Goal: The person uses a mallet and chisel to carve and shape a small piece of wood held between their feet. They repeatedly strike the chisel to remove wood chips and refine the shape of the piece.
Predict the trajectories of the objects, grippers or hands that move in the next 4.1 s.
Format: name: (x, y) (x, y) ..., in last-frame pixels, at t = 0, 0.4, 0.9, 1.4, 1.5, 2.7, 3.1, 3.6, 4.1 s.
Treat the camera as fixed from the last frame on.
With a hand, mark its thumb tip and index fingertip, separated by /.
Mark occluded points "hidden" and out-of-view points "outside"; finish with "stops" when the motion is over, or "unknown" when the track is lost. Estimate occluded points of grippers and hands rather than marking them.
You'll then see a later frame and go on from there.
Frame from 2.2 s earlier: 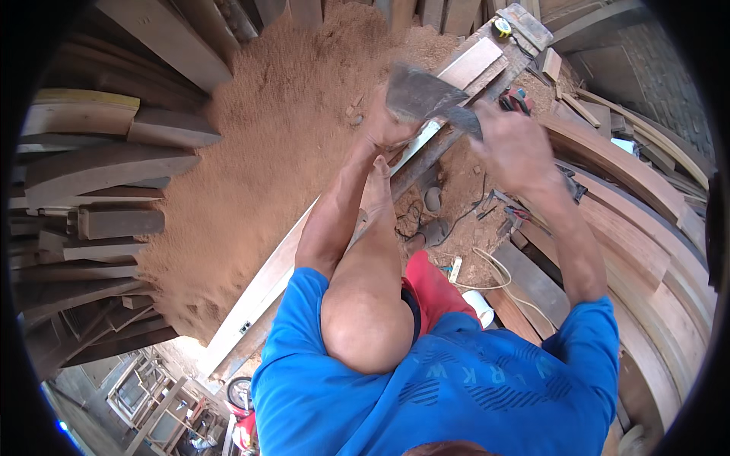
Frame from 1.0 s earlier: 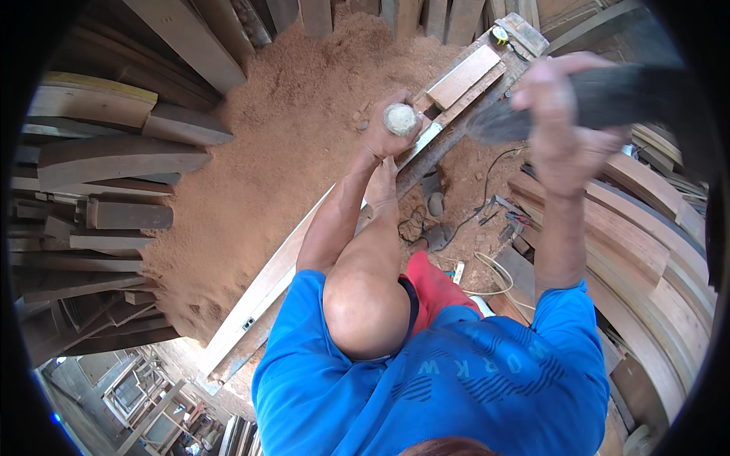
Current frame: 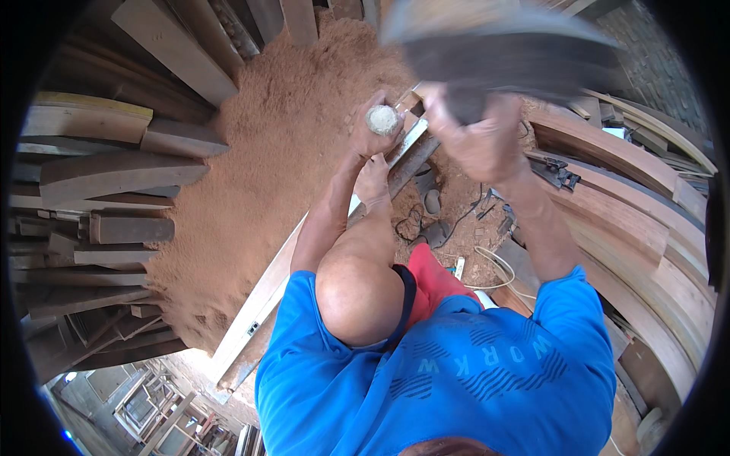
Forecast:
dark square-headed mallet: (496, 57) (446, 60) (548, 82) (604, 109) (605, 110) (455, 94) (442, 109) (434, 88) (434, 82)
chisel with pale mushroomed handle: (382, 120) (360, 129) (333, 110) (360, 96) (361, 97) (356, 96) (337, 119) (351, 158) (371, 143)
small wooden block: hidden (380, 129) (380, 129) (380, 129) (380, 129) (380, 129) (380, 129) (389, 115) (398, 102)
left hand: (404, 118)/(390, 116) (383, 119)/(369, 122) (352, 90)/(342, 101) (384, 86)/(370, 92) (386, 87)/(372, 93) (382, 96)/(361, 81) (354, 127)/(336, 107) (381, 160)/(363, 149) (388, 155)/(388, 113)
right hand: (429, 116)/(438, 88) (438, 134)/(441, 109) (480, 138)/(490, 129) (512, 135)/(527, 116) (514, 134)/(530, 114) (444, 146)/(450, 145) (433, 140)/(436, 146) (423, 122)/(437, 113) (399, 140)/(399, 122)

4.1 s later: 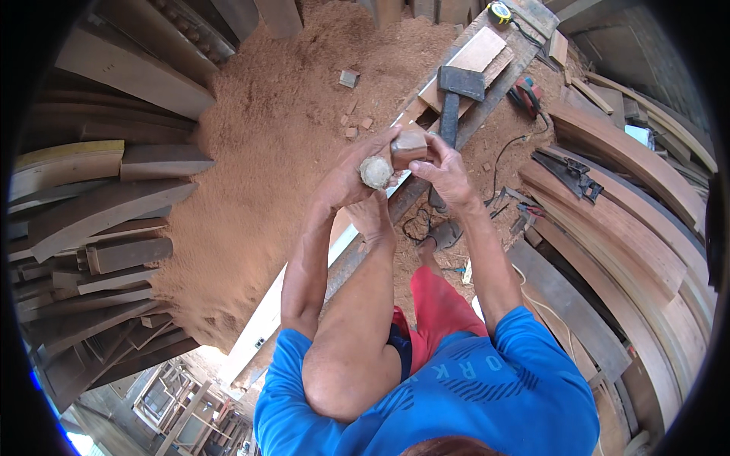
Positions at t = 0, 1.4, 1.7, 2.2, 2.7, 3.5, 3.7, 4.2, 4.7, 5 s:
chisel with pale mushroomed handle: (375, 173) (391, 174) stops
small wooden block: (409, 148) (438, 105) (447, 103) (444, 105) (440, 106) (436, 109) stops
left hand: (397, 184)/(399, 132) (428, 128)/(411, 107) (429, 126)/(417, 96) (411, 125)/(429, 99) (419, 132)/(428, 96) (424, 129)/(421, 104) (421, 116)/(424, 110) (422, 111)/(415, 114) (418, 123)/(416, 111) (432, 137)/(414, 104)
right hand: (411, 166)/(412, 137) (441, 170)/(455, 148) (453, 171)/(463, 154) (453, 163)/(462, 148) (453, 154)/(468, 135) (435, 125)/(439, 110) (434, 124)/(434, 118) (439, 117)/(435, 113) (436, 114)/(438, 114) (459, 118)/(467, 112)

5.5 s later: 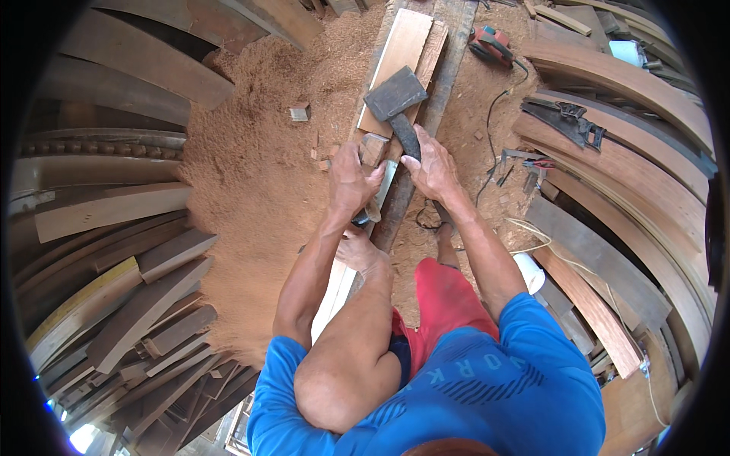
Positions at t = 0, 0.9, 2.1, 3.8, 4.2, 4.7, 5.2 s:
small wooden block: (373, 149) (369, 146) (379, 156) (374, 140) (373, 140) (367, 139) (357, 166)
left hand: (384, 167)/(362, 153) (379, 164)/(356, 131) (379, 180)/(368, 136) (366, 157)/(363, 117) (368, 161)/(358, 112) (371, 156)/(360, 127) (348, 162)/(353, 162)
right hand: (408, 159)/(421, 128) (408, 156)/(422, 126) (381, 165)/(394, 147) (414, 164)/(427, 142) (414, 163)/(426, 143) (414, 164)/(426, 145) (416, 159)/(429, 148)

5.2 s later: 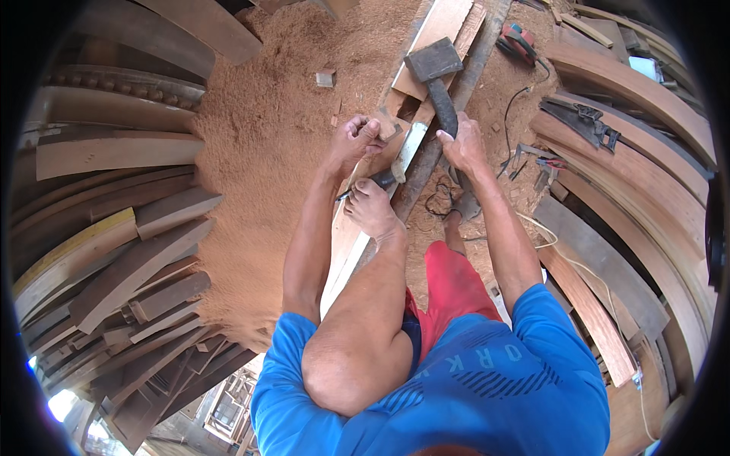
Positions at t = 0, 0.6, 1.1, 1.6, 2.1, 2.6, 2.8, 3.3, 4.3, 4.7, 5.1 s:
dark square-headed mallet: (435, 68) (435, 68) (433, 64) (433, 64) (433, 64) (433, 64) (433, 64) (433, 64) (427, 101) (434, 97) (471, 122)
small wooden block: (384, 128) (377, 131) (410, 110) (405, 110) (406, 109) (405, 107) (408, 106) (407, 105) (405, 108) (408, 104) (410, 104)
left hand: (377, 121)/(379, 124) (392, 132)/(363, 119) (411, 127)/(398, 96) (407, 126)/(391, 110) (416, 125)/(393, 110) (416, 124)/(396, 106) (409, 123)/(398, 103) (393, 117)/(395, 105) (390, 116)/(391, 108) (390, 114)/(392, 107) (394, 124)/(391, 89)
right hand: (442, 131)/(455, 123) (439, 132)/(452, 119) (415, 123)/(428, 115) (409, 113)/(420, 118) (440, 101)/(442, 104) (418, 101)/(421, 91) (415, 105)/(419, 92) (413, 103)/(419, 90) (462, 156)/(468, 136) (465, 158)/(473, 143) (451, 152)/(454, 153)

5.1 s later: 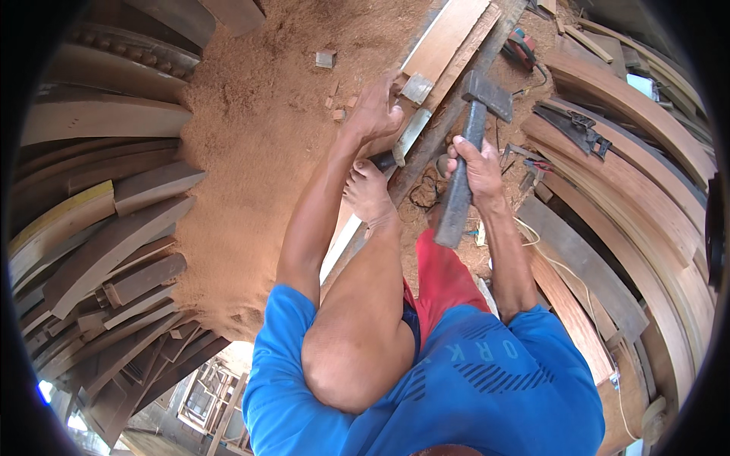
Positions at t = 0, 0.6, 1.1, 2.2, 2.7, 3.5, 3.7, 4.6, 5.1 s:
dark square-headed mallet: (481, 112) (464, 57) (458, 49) (458, 49) (458, 49) (458, 49) (458, 49) (460, 52) (425, 81)
small wooden block: (416, 89) (386, 78) (412, 96) (412, 92) (417, 94) (411, 91) (413, 92) (408, 90) (404, 100)
left hand: (398, 107)/(398, 72) (393, 83)/(379, 68) (411, 86)/(398, 98) (399, 105)/(402, 82) (403, 105)/(408, 80) (412, 111)/(396, 94) stops
right hand: (455, 139)/(457, 141) (445, 96)/(451, 103) (431, 109)/(451, 80) (426, 104)/(429, 84) (434, 106)/(427, 77) (427, 104)/(429, 78) (427, 104)/(428, 78) (451, 117)/(462, 101) (465, 135)/(470, 110)

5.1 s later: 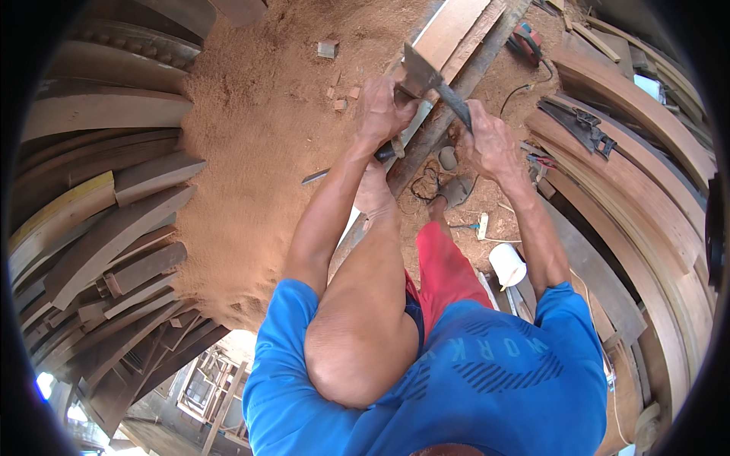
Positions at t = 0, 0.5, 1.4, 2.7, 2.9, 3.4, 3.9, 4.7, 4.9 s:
dark square-headed mallet: (424, 75) (418, 78) (478, 67) (460, 48) (460, 48) (460, 48) (460, 48) (464, 50) (460, 73)
small wooden block: (404, 93) (403, 100) (415, 83) stops
left hand: (414, 104)/(397, 91) (397, 104)/(399, 89) (424, 103)/(404, 76) (395, 94)/(394, 83) (399, 101)/(407, 62) (402, 99)/(420, 66) (401, 97)/(418, 68) (398, 95)/(409, 65) (404, 96)/(412, 71)
right hand: (466, 130)/(471, 105) (462, 140)/(468, 120) (463, 121)/(469, 123) (420, 109)/(430, 72) (422, 111)/(429, 75) (438, 114)/(459, 92) (437, 113)/(451, 103) (461, 124)/(475, 105) (462, 140)/(473, 117)

